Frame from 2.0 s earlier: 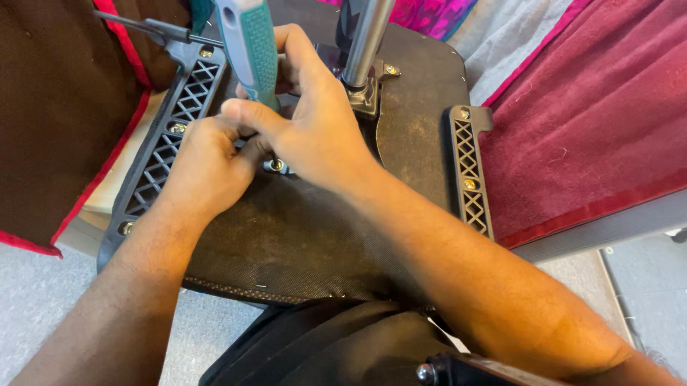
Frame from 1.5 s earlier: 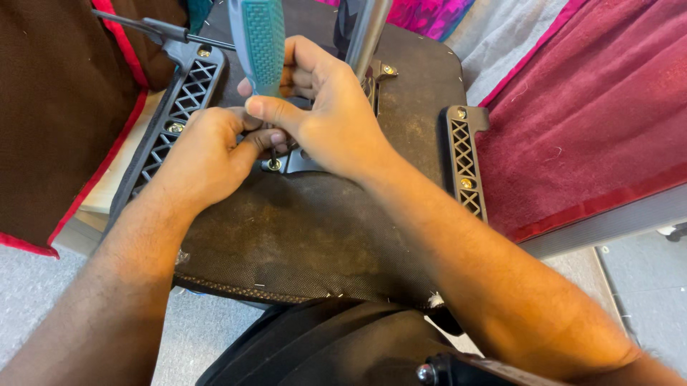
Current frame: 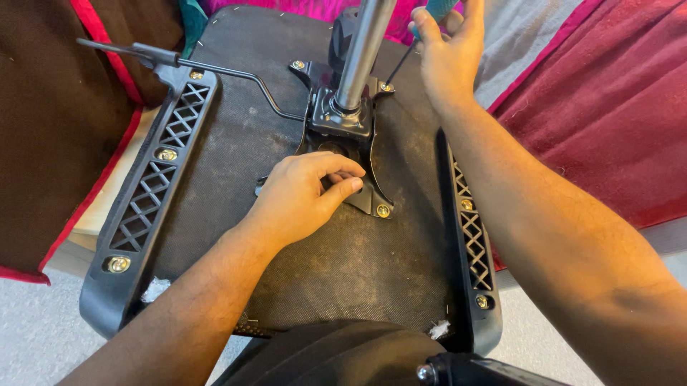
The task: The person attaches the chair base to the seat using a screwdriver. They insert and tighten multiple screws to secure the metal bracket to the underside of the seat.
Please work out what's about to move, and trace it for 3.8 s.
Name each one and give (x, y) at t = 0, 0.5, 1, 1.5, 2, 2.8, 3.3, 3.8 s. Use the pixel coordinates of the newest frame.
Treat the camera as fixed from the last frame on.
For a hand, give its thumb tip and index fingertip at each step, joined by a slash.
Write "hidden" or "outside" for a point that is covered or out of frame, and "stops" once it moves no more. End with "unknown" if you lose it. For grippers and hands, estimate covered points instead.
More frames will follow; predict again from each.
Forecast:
teal and white screwdriver: (427, 18) (423, 16) (429, 14) (429, 0) outside (425, 0) (332, 2) outside
left hand: (358, 184)/(360, 171) (358, 182)/(360, 172) (372, 181)/(371, 171) (367, 186)/(366, 180) (370, 182)/(368, 176) (372, 180)/(372, 173) outside outside
right hand: (420, 14)/outside (412, 8)/(427, 4) (418, 12)/(421, 1) (406, 13)/(430, 4) (412, 14)/outside (409, 5)/outside outside outside

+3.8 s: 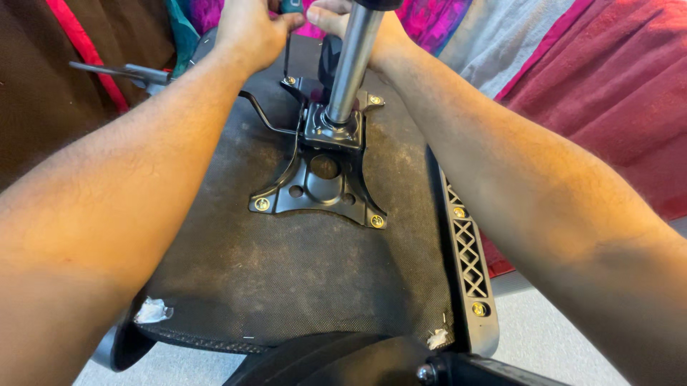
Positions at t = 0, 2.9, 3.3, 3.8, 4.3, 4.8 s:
teal and white screwdriver: (290, 11) (281, 30) (213, 20) (238, 115) stops
left hand: (301, 18)/(283, 5) (301, 18)/(293, 27) outside/(229, 8) (198, 165)/(262, 140) (193, 163)/(265, 141) (191, 161)/(262, 141)
right hand: (313, 14)/(315, 5) outside outside/(370, 21) (526, 167)/(431, 196) (522, 170)/(431, 204) (519, 173)/(431, 205)

